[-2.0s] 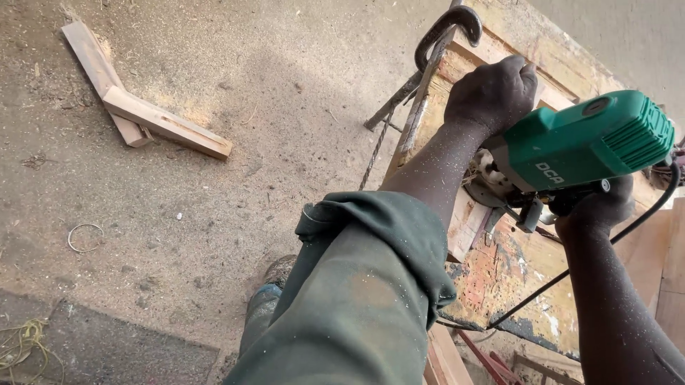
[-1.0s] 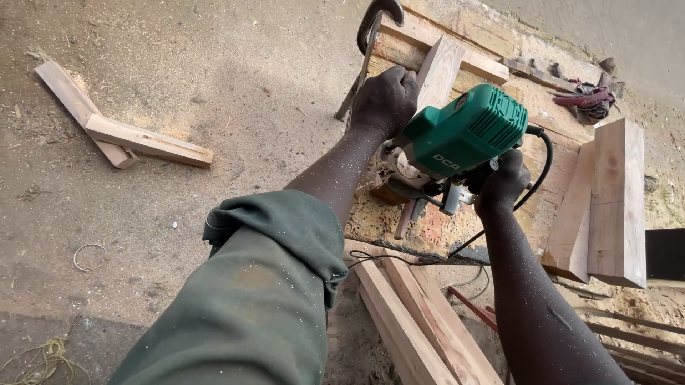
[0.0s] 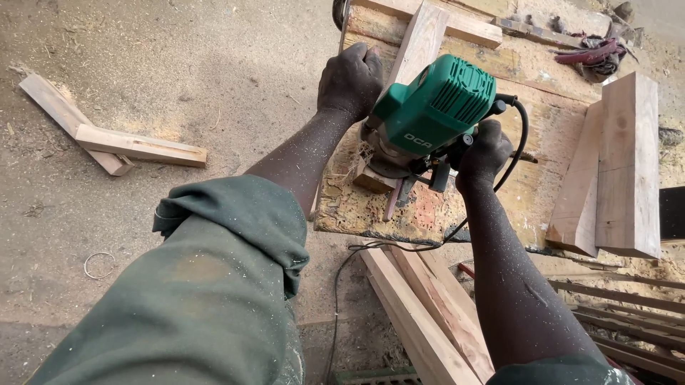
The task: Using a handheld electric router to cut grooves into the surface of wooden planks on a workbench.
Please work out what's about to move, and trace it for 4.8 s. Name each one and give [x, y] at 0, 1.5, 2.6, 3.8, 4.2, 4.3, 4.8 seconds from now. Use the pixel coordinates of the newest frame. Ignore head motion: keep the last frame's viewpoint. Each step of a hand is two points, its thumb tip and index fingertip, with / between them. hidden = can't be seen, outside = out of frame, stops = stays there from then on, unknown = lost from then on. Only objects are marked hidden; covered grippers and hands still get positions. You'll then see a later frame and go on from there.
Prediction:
green electric router: [428, 120] [423, 126] [420, 114] [435, 79] [435, 69] [447, 60] [426, 103]
left hand: [370, 53]/[366, 72] [365, 56]/[359, 77] [364, 48]/[358, 67] [376, 15]/[372, 32] [380, 2]/[377, 22] outside/[383, 12] [363, 30]/[357, 52]
right hand: [488, 124]/[477, 138] [483, 133]/[472, 148] [478, 121]/[468, 136] [478, 90]/[471, 100] [482, 81]/[477, 88] [489, 75]/[483, 79] [484, 116]/[472, 127]

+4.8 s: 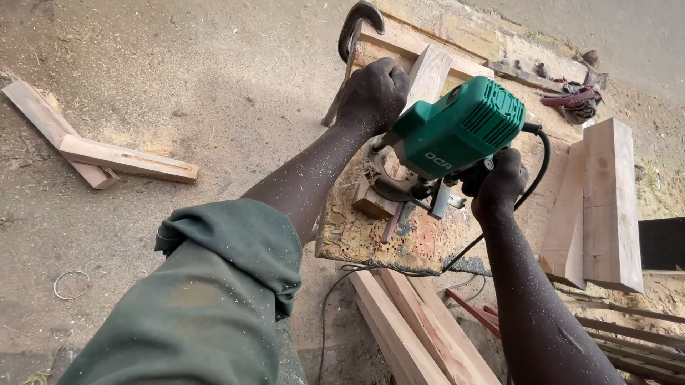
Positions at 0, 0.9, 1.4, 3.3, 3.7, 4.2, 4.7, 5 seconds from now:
green electric router: [449, 139] [435, 163] [435, 152] [453, 64] [465, 61] [528, 150] [496, 224] [488, 211]
wooden plank: [412, 107] [412, 107] [412, 107] [412, 107] [412, 107] [412, 107] [419, 114] [390, 121]
left hand: [395, 70]/[387, 89] [383, 94]/[375, 112] [384, 89]/[375, 106] [431, 7]/[418, 22] outside/[426, 24] [455, 106]/[457, 126] [429, 152]/[395, 118] [396, 123]/[374, 130]
right hand: [502, 154]/[491, 163] [486, 172]/[476, 185] [489, 166]/[479, 181] unknown

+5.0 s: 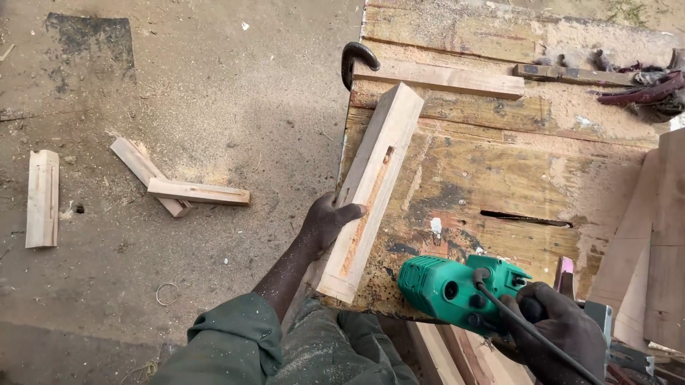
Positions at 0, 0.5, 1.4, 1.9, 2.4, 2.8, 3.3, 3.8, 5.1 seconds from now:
green electric router: [471, 294] [478, 291] [483, 283] [497, 294] [508, 303] [515, 312] [527, 356] [546, 382] [458, 219]
wooden plank: [369, 192] [183, 218] hidden hidden hidden [221, 152] stops
wooden plank: [669, 237] [669, 237] [669, 237] [669, 237] [669, 215] [482, 129] [369, 187] [412, 191] [403, 169]
left hand: [363, 208]/[354, 203] [211, 210]/[214, 189] unknown
right hand: [503, 297]/[516, 311] [515, 292]/[533, 308] [503, 271]/[512, 281] unknown

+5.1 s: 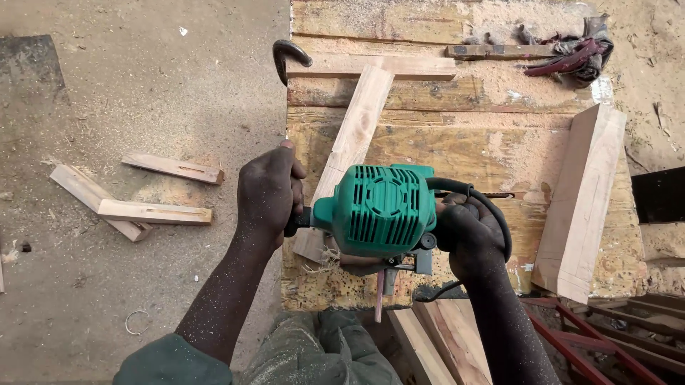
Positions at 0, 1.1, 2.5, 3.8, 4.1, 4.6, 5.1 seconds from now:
green electric router: [380, 214] [353, 195] [338, 209] [334, 240] [336, 238] [342, 220] [341, 230]
left hand: [290, 148]/[305, 176] [216, 164]/[240, 171] [267, 167]/[283, 167] [272, 181]/[267, 203] [275, 181]/[271, 202] [282, 166]/[277, 188] [279, 175]/[276, 195]
right hand: [439, 206]/[444, 214] [409, 184]/[408, 197] [394, 202]/[394, 219] [385, 246]/[385, 261] [386, 244]/[390, 261] [393, 225]/[394, 237] [390, 234]/[391, 252]

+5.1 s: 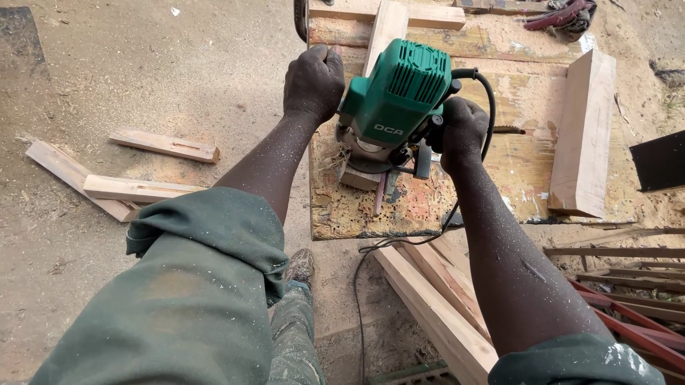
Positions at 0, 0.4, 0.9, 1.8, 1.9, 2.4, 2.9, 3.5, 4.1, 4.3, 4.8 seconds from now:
green electric router: [394, 104] [394, 109] [400, 93] [406, 69] [407, 67] [402, 62] [408, 68] [405, 65] [407, 54] stops
left hand: [333, 48]/[326, 74] [331, 52]/[323, 79] [334, 37]/[330, 61] [341, 12]/[339, 38] [342, 8]/[340, 36] [339, 7]/[349, 25] [346, 8]/[350, 29] [340, 8]/[345, 27] outside/[350, 13] outside/[346, 17] outside/[343, 18]
right hand: [444, 102]/[447, 119] [444, 105]/[448, 122] [449, 94]/[453, 111] [448, 71]/[451, 86] [443, 69]/[438, 88] [434, 65]/[434, 78] [449, 74]/[450, 82] [441, 67]/[438, 74] [441, 51]/[442, 70] [439, 50]/[441, 68] [450, 50]/[444, 66]

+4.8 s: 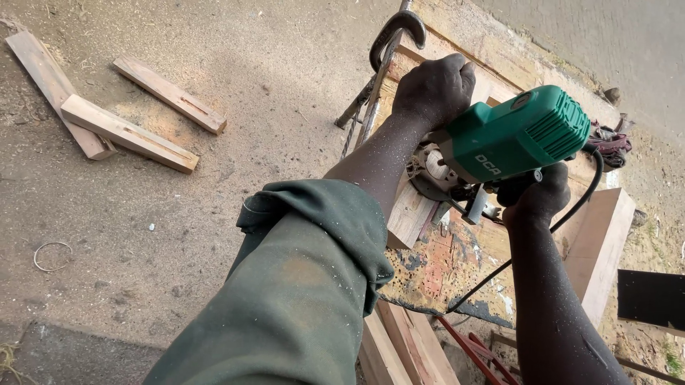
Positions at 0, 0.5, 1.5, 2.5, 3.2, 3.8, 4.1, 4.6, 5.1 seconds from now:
green electric router: [503, 144] [504, 143] [489, 156] [496, 142] [477, 157] [491, 129] [499, 126] [512, 141] [506, 188]
wooden plank: [415, 203] [415, 203] [415, 203] [415, 203] [415, 203] [415, 203] [415, 203] [437, 182] [474, 148]
left hand: [467, 65]/[456, 83] [472, 69]/[455, 85] [454, 79]/[438, 94] [466, 61]/[453, 77] [446, 80]/[431, 96] [463, 55]/[446, 70] [389, 180]/[373, 175] [406, 228]/[390, 211] [457, 121]/[454, 120]
right hand: [548, 162]/[535, 174] [551, 165]/[541, 175] [542, 180]/[529, 189] [542, 171]/[534, 178] [526, 186]/[515, 195] [533, 159]/[525, 169] [538, 155]/[532, 162] [562, 158]/[553, 167] [556, 206]/[546, 223]

